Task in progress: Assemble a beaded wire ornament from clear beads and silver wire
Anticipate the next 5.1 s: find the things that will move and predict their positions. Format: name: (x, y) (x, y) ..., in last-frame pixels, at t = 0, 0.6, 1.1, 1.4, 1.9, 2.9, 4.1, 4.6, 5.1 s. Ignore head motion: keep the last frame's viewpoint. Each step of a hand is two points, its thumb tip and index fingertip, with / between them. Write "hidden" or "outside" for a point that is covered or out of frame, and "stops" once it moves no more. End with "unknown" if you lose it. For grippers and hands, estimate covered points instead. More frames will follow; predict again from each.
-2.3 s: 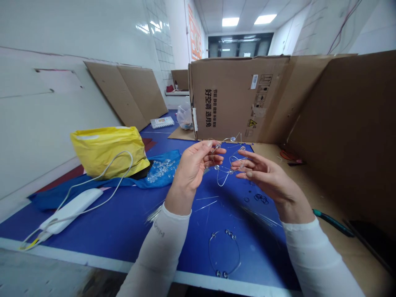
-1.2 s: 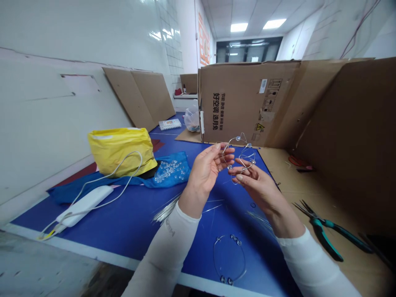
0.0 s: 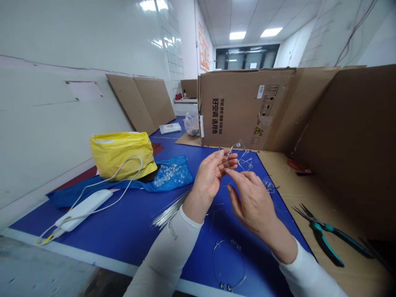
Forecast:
beaded silver wire ornament: (239, 158) (242, 169) (246, 176) (244, 175) (241, 174) (243, 174) (246, 197) (243, 191) (247, 189)
left hand: (225, 150)/(230, 151) (243, 158)/(246, 165) (239, 156)/(242, 161) (239, 157)/(241, 160) (233, 154)/(235, 157) (237, 155)/(237, 159) (253, 168)/(246, 166) (248, 168)/(251, 168) (249, 172)/(253, 175)
right hand: (231, 186)/(223, 174) (252, 176)/(242, 160) (268, 176)/(265, 176) (281, 226)/(277, 229) (278, 224)/(276, 229) (278, 223)/(278, 226) (267, 177)/(261, 175) (263, 176)/(254, 176) (270, 175)/(259, 178)

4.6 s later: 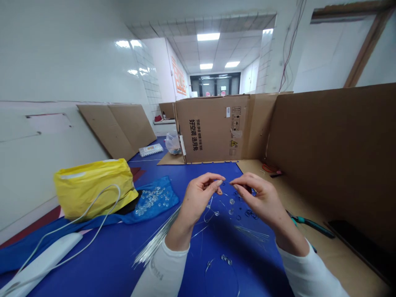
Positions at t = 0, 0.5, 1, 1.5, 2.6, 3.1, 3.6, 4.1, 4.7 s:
beaded silver wire ornament: (222, 202) (224, 200) (224, 195) (225, 196) (240, 211) (231, 212) (227, 219) (224, 219) (224, 220)
left hand: (223, 181)/(225, 180) (224, 184)/(228, 186) (219, 181)/(224, 184) (220, 182)/(225, 185) (236, 188)/(237, 192) (232, 186)/(233, 188) (233, 191)/(233, 197) (230, 190)/(230, 194) (231, 189)/(228, 197)
right hand: (236, 185)/(229, 186) (240, 184)/(234, 188) (247, 174)/(240, 168) (241, 177)/(236, 179) (240, 173)/(238, 175) (242, 175)/(240, 178) (234, 187)/(232, 191) (232, 186)/(229, 189) (230, 185)/(227, 188)

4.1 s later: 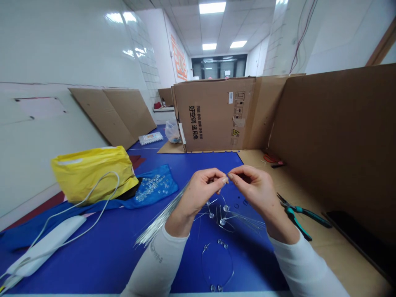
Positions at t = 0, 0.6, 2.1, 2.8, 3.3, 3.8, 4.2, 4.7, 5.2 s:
beaded silver wire ornament: (220, 208) (221, 209) (217, 210) (213, 222) stops
green and black needle-nose pliers: (297, 214) (297, 214) (296, 214) (273, 216) (266, 211) (265, 210) (265, 210) stops
left hand: (229, 179)/(228, 184) (230, 179)/(225, 186) (222, 170)/(223, 175) (225, 178)/(222, 186) (228, 180)/(221, 188) stops
right hand: (231, 175)/(227, 179) (228, 174)/(226, 178) (294, 219)/(294, 208) (270, 214)/(269, 203) (270, 213)/(258, 205) (270, 210)/(258, 204) (269, 210)/(258, 204) (268, 210)/(259, 203) (261, 211)/(260, 200)

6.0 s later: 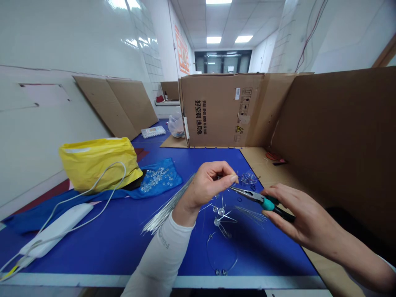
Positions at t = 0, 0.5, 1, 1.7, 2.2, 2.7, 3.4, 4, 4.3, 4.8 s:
beaded silver wire ornament: (221, 211) (214, 209) (214, 207) (215, 208) (214, 208) (214, 208) (218, 209) (224, 207) stops
green and black needle-nose pliers: (269, 205) (271, 204) (272, 203) (270, 203) (272, 204) (270, 205) (272, 203) (271, 194) (272, 194) (278, 192)
left hand: (240, 177)/(234, 183) (228, 162)/(224, 171) (231, 166)/(224, 175) (233, 167)/(227, 177) (232, 168)/(227, 177) (232, 170)/(228, 178) (235, 170)/(233, 177) (241, 171)/(241, 176) stops
right hand: (266, 210)/(262, 195) (268, 209)/(263, 198) (267, 208)/(260, 198) (266, 208)/(259, 199) (268, 209)/(259, 200) (266, 210)/(257, 200) (268, 209)/(266, 197) (281, 200)/(271, 191) (290, 202)/(269, 195) (295, 202)/(266, 198)

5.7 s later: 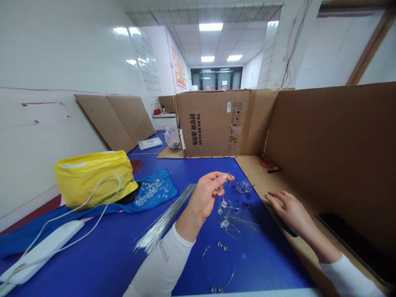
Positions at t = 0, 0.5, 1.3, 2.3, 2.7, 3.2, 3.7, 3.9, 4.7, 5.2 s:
beaded silver wire ornament: (225, 209) (225, 204) (235, 202) (230, 191) stops
green and black needle-nose pliers: (278, 210) (289, 204) stops
right hand: (267, 197)/(266, 195) (229, 177)/(228, 183) (240, 169)/(242, 173) (242, 177)/(247, 183) stops

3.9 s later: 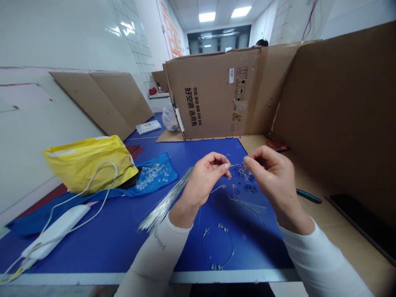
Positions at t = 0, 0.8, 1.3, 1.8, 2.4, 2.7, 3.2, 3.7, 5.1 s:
right hand: (245, 158)/(250, 167) (243, 159)/(246, 168) (244, 159)/(247, 167) (241, 158)/(242, 164) (241, 158)/(242, 164) (240, 159)/(242, 164) (242, 160)/(243, 159) (245, 159)/(246, 156) (237, 162)/(238, 161)

